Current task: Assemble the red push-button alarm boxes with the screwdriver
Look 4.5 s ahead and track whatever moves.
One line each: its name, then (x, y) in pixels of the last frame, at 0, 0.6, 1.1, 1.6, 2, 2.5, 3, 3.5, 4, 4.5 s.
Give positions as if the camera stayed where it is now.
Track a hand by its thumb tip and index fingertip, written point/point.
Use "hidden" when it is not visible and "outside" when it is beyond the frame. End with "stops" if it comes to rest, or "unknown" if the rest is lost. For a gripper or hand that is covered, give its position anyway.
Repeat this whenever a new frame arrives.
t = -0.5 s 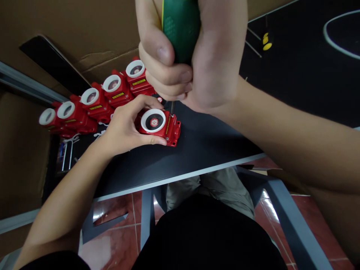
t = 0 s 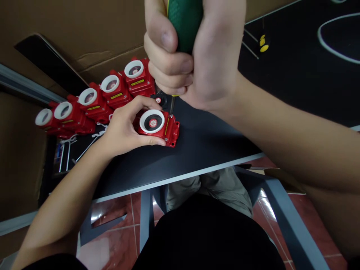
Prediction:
red alarm box with white ring: (158, 127) (158, 127) (152, 125) (155, 122) (160, 116) (162, 116) (161, 124) stops
green and yellow screwdriver: hidden (163, 51) (116, 66) (143, 67) (143, 44) (157, 54) (128, 68) (134, 81) (139, 85) (151, 82)
left hand: (170, 149)/(159, 113) (171, 150)/(162, 112) (163, 143)/(158, 111) (166, 135)/(153, 104) (167, 131)/(141, 93) (160, 134)/(155, 102) (156, 138)/(161, 108) (155, 139)/(162, 111) (159, 139)/(163, 106) (160, 140)/(161, 115)

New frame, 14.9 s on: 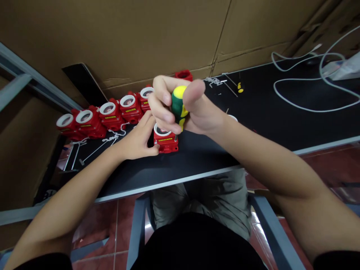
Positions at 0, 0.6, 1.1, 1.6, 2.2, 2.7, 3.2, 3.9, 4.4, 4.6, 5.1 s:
red alarm box with white ring: (166, 138) (168, 138) (169, 133) (171, 149) (170, 142) (170, 137) (169, 138) (166, 134) stops
green and yellow screwdriver: (180, 106) (187, 100) (176, 98) (182, 117) (171, 116) (177, 112) (179, 110) (171, 101) (181, 102) (206, 67) (214, 54)
left hand: (161, 148)/(169, 124) (160, 148)/(169, 121) (165, 147)/(168, 119) (163, 154)/(169, 143) (161, 151)/(169, 133) (163, 149)/(171, 118) (164, 150)/(170, 123) (161, 145)/(168, 119) (163, 146)/(167, 118) (163, 146)/(167, 120) (167, 152)/(163, 116)

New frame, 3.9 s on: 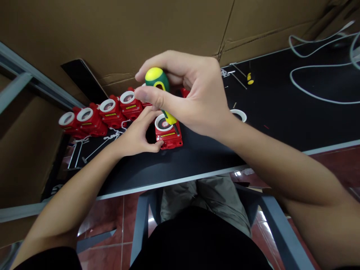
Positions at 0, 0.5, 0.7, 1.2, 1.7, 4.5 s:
red alarm box with white ring: (168, 131) (168, 131) (168, 129) (170, 131) (169, 141) (168, 139)
green and yellow screwdriver: (163, 96) (172, 98) (207, 53) (219, 40) (173, 107) (181, 119)
left hand: (163, 144)/(169, 116) (164, 144)/(169, 115) (164, 144)/(168, 117) (168, 150)/(164, 113) (164, 156)/(164, 112) (169, 149)/(171, 122)
right hand: (130, 94)/(144, 88) (143, 81)/(147, 75) outside (193, 33)/(204, 54) (165, 114)/(166, 109) (220, 49)/(208, 56)

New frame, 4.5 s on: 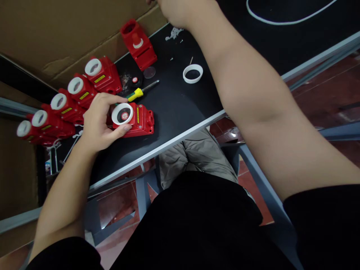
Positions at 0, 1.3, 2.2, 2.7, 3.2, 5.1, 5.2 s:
red alarm box with white ring: (130, 120) (132, 120) (125, 112) stops
white string: (176, 32) hidden (114, 64) (121, 61) (128, 55) (144, 55) (142, 78)
metal T-shaped key: hidden hidden (55, 42) hidden hidden (157, 11) (187, 33)
left hand: (132, 129)/(127, 101) (135, 124)/(129, 107) (132, 123)/(135, 104) (125, 123)/(132, 106) (107, 111)/(124, 107) (110, 105)/(109, 103) (114, 110)/(114, 109)
right hand: outside/(150, 10) (130, 42)/(133, 33) (58, 57)/(46, 29) outside/(83, 13) unknown

